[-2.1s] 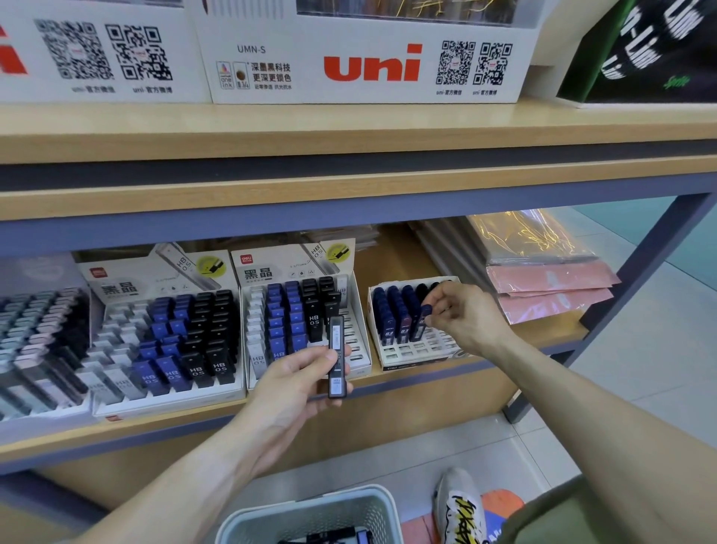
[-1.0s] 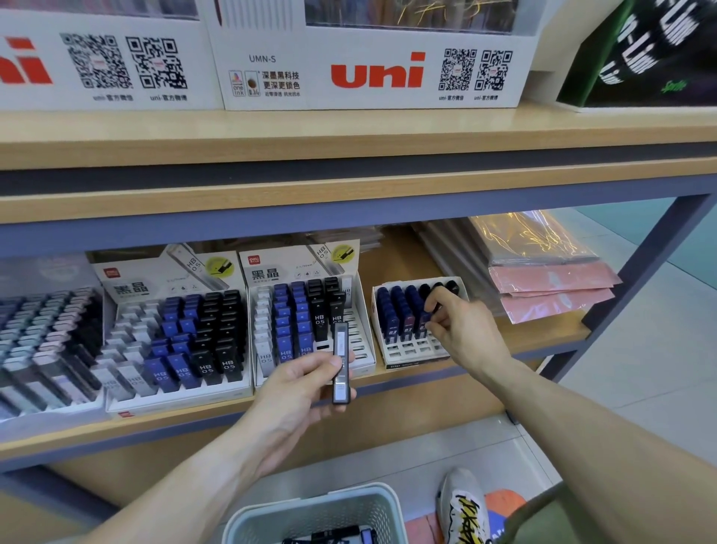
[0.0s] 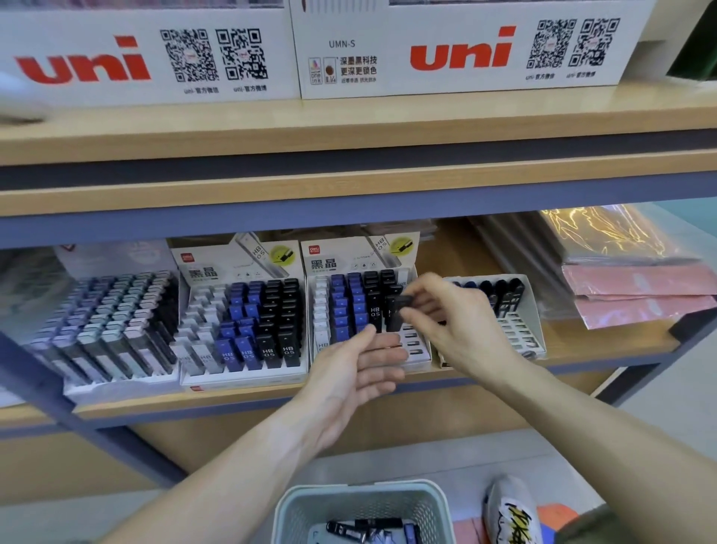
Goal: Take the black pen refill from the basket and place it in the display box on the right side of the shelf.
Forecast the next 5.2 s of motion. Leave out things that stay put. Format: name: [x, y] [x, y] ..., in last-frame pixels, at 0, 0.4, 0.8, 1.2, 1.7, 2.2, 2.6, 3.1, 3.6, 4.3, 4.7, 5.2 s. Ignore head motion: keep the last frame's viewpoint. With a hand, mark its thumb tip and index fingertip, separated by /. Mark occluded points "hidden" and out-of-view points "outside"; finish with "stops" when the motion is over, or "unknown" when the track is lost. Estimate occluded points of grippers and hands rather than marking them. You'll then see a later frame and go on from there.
blue round-top refill case: hidden hidden hidden hidden hidden hidden hidden hidden hidden [375, 446] [395, 335] [441, 310]
bunch of black refill cases: hidden hidden hidden hidden hidden hidden hidden hidden outside [324, 472] [346, 361] [384, 344]
left hand: [374, 327]/[399, 341] [374, 359]/[388, 370] [370, 361]/[383, 371] [366, 359]/[380, 369] [361, 484]/[361, 476] outside outside outside outside [369, 464]/[358, 481] [397, 355]/[376, 366] [434, 335]/[423, 344]
right hand: [402, 312]/[404, 300] [390, 309]/[389, 293] [382, 310]/[378, 293] [388, 318]/[376, 298] [395, 505]/[384, 489] outside outside outside outside [375, 451]/[376, 415] [411, 326]/[405, 295] [441, 301]/[442, 275]

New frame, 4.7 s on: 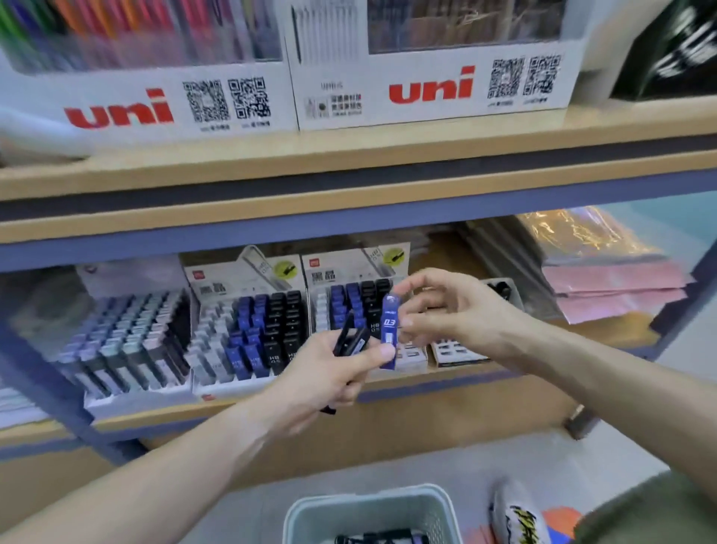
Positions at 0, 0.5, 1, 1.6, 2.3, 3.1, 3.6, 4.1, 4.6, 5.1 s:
blue round-top refill case: [389, 331] [430, 309] [491, 303] [473, 322] [452, 325] hidden hidden hidden hidden hidden
bunch of black refill cases: [345, 357] [380, 343] [407, 355] [413, 371] [410, 376] [397, 380] [366, 397] [345, 393] [345, 395] [357, 391]
black HB lead case: hidden hidden hidden hidden [424, 363] [428, 349] [399, 370] [399, 315] [387, 318] [390, 324]
left hand: [391, 349]/[373, 360] [424, 331]/[415, 341] [422, 335]/[438, 342] [431, 344]/[445, 353] [419, 356]/[421, 369] [410, 353]/[422, 353] [385, 355]/[398, 365] [356, 347]/[365, 373] [359, 360]/[368, 373] [369, 346]/[394, 358]
right hand: [402, 322]/[396, 295] [430, 301]/[429, 278] [501, 296]/[497, 284] [482, 314]/[481, 302] [451, 327]/[443, 317] [453, 326]/[443, 316] [416, 368]/[411, 350] [399, 312]/[388, 286] [390, 319]/[381, 295] [392, 333]/[398, 303]

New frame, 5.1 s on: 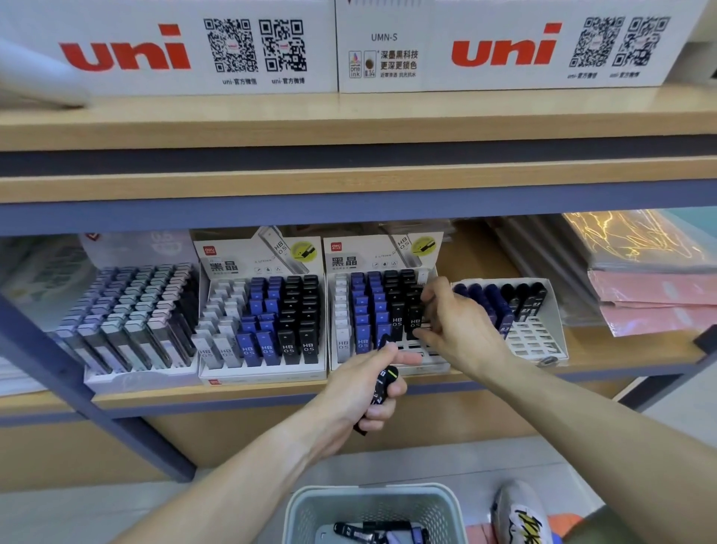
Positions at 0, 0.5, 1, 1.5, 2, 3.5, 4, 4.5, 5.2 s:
bunch of black refill cases: [378, 393] [379, 391] [378, 389] [366, 405] hidden hidden hidden hidden hidden
black round-top refill case: hidden hidden hidden [399, 356] [416, 368] [547, 315] [520, 311] [521, 311] hidden
black round-top refill case: hidden hidden hidden hidden [372, 392] [467, 375] [481, 364] [487, 355] [487, 359]
left hand: [394, 345]/[420, 360] [394, 343]/[420, 360] [393, 338]/[427, 362] [411, 354]/[414, 372] [419, 363]/[420, 364] [499, 352]/[506, 353] [483, 341]/[493, 337] [488, 339]/[477, 326] [488, 350]/[480, 330]
right hand: [416, 330]/[426, 299] [418, 324]/[429, 290] [437, 312]/[429, 280] [422, 356]/[426, 346] [424, 360]/[428, 355] [567, 309]/[567, 293] [536, 312]/[527, 299] [537, 309]/[527, 296] [517, 314]/[518, 304]

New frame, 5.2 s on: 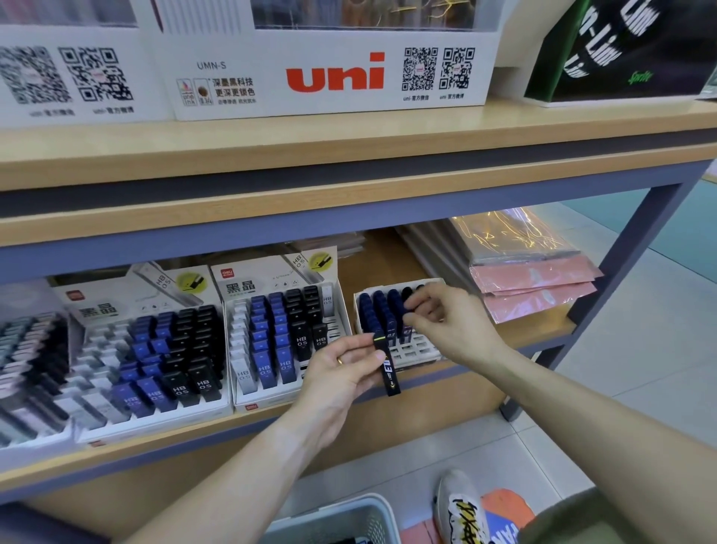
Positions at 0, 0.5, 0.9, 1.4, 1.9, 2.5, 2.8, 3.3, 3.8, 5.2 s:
black round-top refill case: [387, 365] [398, 344] [434, 305] [430, 312] [429, 311] [429, 312] [429, 312] [429, 312] hidden hidden
left hand: [383, 356]/[377, 337] [401, 360]/[389, 340] [393, 361]/[393, 339] [383, 376]/[400, 363] [378, 375]/[398, 371] [380, 378]/[400, 362] [356, 428]/[376, 404] outside outside outside
right hand: [408, 317]/[409, 307] [406, 327]/[404, 314] [456, 305]/[446, 295] [447, 309]/[433, 299] [447, 309]/[433, 303] [451, 314]/[432, 288] [384, 409]/[379, 391] outside outside outside

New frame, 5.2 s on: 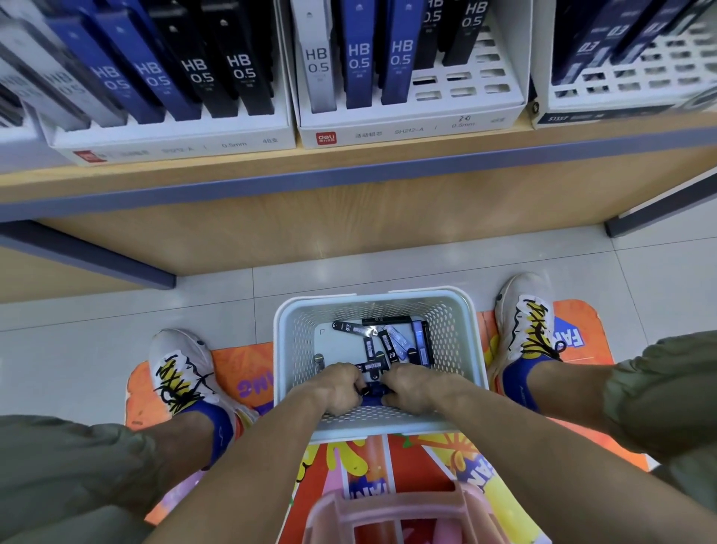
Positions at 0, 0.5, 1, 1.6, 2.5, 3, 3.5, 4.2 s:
bunch of blue and black refill cases: [372, 390] [366, 359] [372, 331] [450, 184] [556, 124] [548, 135] [530, 151] [528, 150]
blue round-top refill case: hidden hidden hidden [582, 158] [712, 33] [685, 21] [686, 11] [670, 30]
left hand: [358, 396]/[363, 388] [350, 348]/[366, 345] [374, 297]/[385, 306] [427, 91]/[473, 114] [623, 30]/[635, 48] [612, 55]/[618, 81] [585, 74]/[599, 104] [562, 98]/[583, 103]
right hand: [382, 396]/[390, 392] [379, 357]/[384, 362] [388, 334]/[366, 331] [574, 152]/[518, 174] outside outside outside outside

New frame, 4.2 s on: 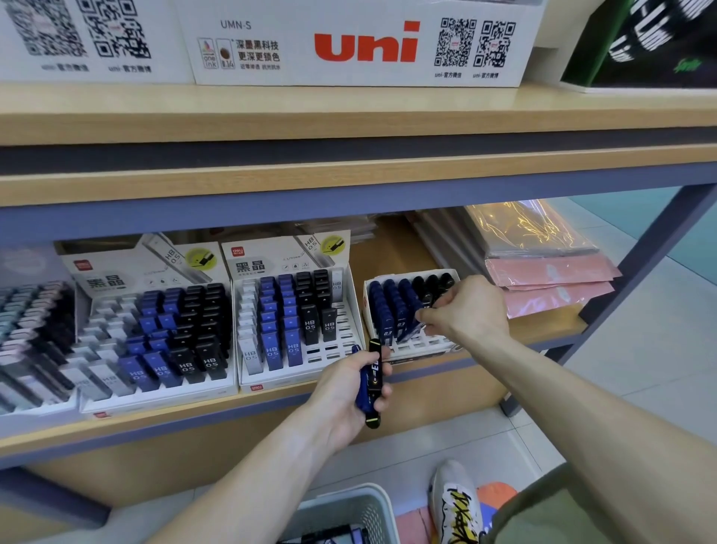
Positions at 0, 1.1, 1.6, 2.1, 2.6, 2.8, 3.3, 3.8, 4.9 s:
bunch of blue and black refill cases: [370, 384] [372, 386] [368, 382] [377, 377] [380, 381] [377, 380] [382, 381] [380, 392] [383, 376]
blue round-top refill case: [412, 330] [399, 332] [401, 324] [407, 324] [399, 325] [396, 326] [388, 327] stops
black round-top refill case: hidden hidden hidden [389, 354] [401, 338] [403, 336] [418, 338] [457, 299] [456, 295]
left hand: [377, 359]/[393, 357] [386, 366]/[387, 363] [383, 360]/[387, 360] [397, 355]/[402, 359] [397, 343]/[417, 351] [398, 344]/[410, 350] [410, 352]/[410, 354] [394, 352]/[399, 364] [387, 348]/[411, 353]
right hand: [422, 316]/[437, 324] [403, 320]/[417, 324] [400, 316]/[413, 321] [408, 312]/[414, 322] [410, 323]/[406, 310] [412, 319]/[411, 307] [429, 325]/[427, 311] [483, 298]/[465, 285] [473, 290]/[458, 279]

